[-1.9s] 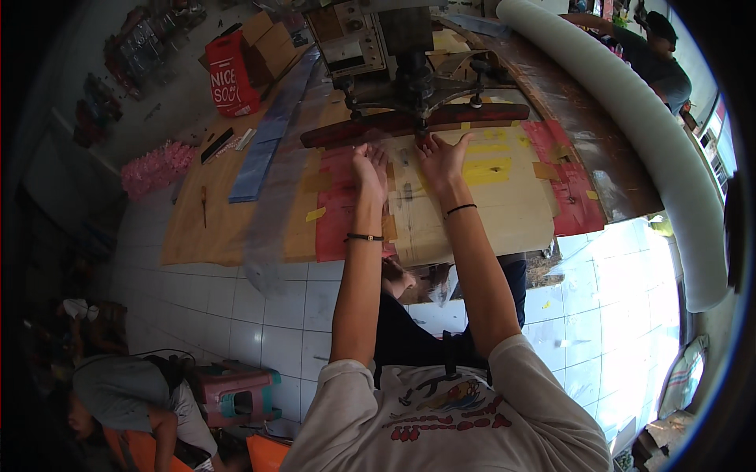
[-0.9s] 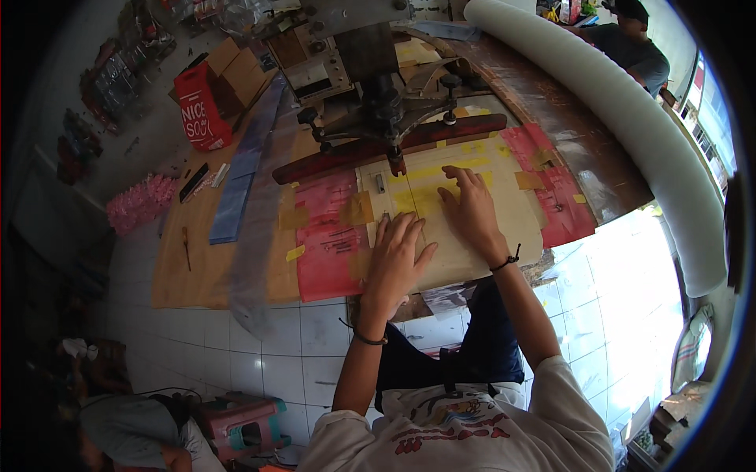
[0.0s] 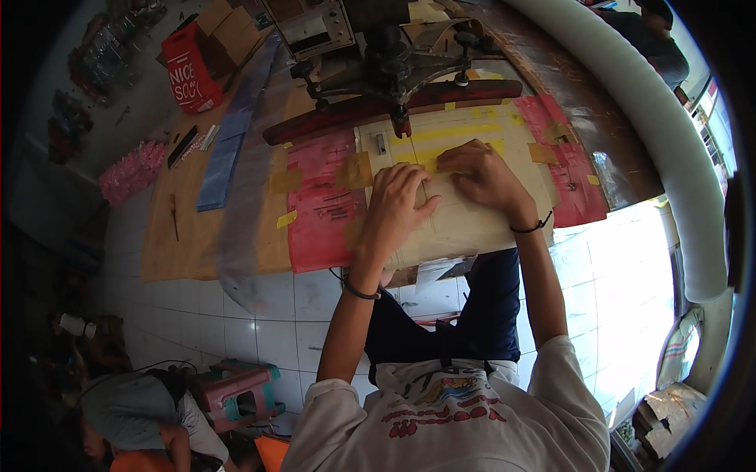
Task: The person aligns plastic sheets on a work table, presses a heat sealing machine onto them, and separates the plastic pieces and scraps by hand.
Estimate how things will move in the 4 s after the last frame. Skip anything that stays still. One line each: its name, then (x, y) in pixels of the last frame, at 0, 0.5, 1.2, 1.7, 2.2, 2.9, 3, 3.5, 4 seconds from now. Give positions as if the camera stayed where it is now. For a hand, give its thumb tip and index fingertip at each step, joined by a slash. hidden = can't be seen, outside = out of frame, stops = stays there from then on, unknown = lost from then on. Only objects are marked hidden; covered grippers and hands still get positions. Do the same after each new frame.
left hand: (436, 197)/(427, 171) (435, 198)/(420, 176) (430, 199)/(413, 179) (424, 206)/(401, 174) (424, 202)/(396, 170) (435, 210)/(412, 168) (436, 208)/(412, 166) (435, 204)/(408, 164) (434, 202)/(406, 162)
right hand: (456, 179)/(446, 167) (450, 207)/(447, 176) (437, 204)/(436, 177) (464, 191)/(479, 156) (442, 209)/(442, 173) (422, 149)/(416, 124) (423, 150)/(417, 126) (409, 138)/(410, 122) (398, 141)/(397, 135)

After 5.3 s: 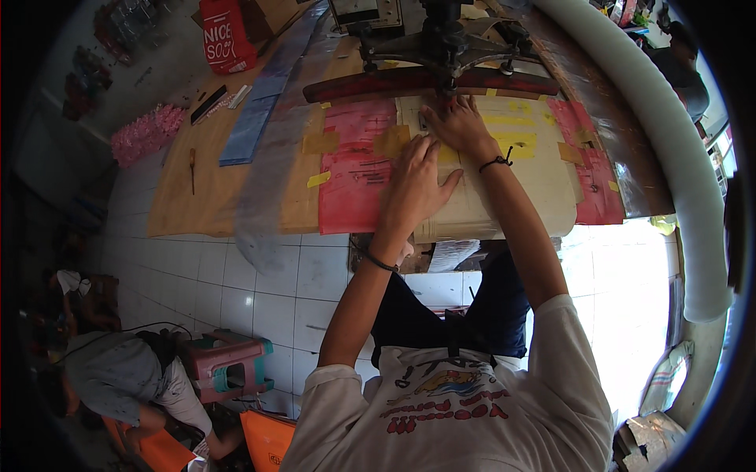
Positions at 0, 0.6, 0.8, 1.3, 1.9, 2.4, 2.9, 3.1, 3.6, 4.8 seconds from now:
right hand: (423, 113)/(437, 89) (459, 140)/(457, 119) (490, 186)/(485, 161) (488, 188)/(486, 170) (476, 180)/(472, 157) unknown

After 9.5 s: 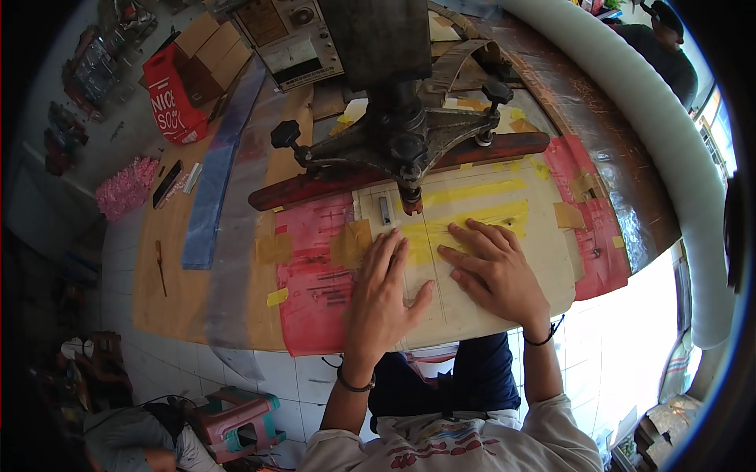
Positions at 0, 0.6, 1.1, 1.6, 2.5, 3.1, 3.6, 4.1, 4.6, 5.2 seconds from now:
left hand: (428, 282)/(402, 240) (427, 280)/(403, 238) (399, 263)/(380, 233) (401, 278)/(387, 243) (371, 325)/(353, 304) (268, 314)/(277, 288) (251, 311)/(260, 292) (254, 311)/(261, 293) stops

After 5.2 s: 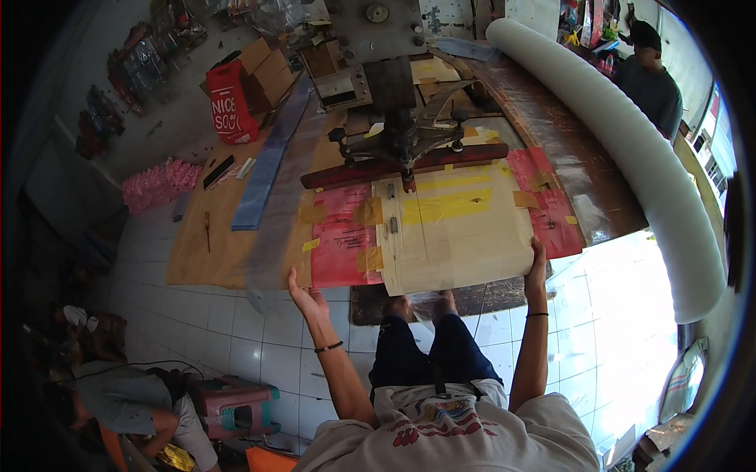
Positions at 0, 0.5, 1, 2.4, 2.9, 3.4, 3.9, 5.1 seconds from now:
clear plastic strip: (424, 237) (424, 237) (424, 237) (419, 239) (426, 244) (426, 233) (432, 234) (295, 327)
left hand: (289, 268)/(295, 260) (289, 270)/(296, 262) (287, 286)/(297, 275) (406, 241)/(400, 215) (428, 242)/(423, 215) (427, 237)/(423, 217) (425, 240)/(425, 232) (48, 291)/(47, 269)

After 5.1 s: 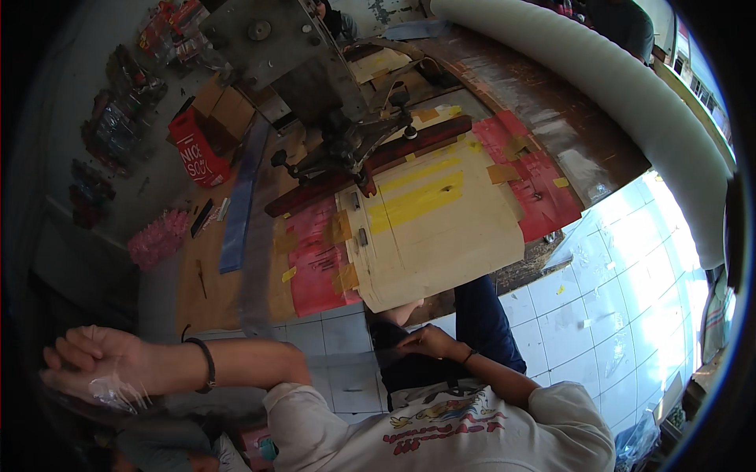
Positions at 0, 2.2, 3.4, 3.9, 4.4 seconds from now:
clear plastic strip: (278, 360) (685, 190) (548, 131) (543, 121) (553, 122)
left hand: (54, 365)/(50, 348) (472, 281)/(463, 267) (454, 285)/(447, 275) (457, 286)/(452, 276) (454, 283)/(451, 282)

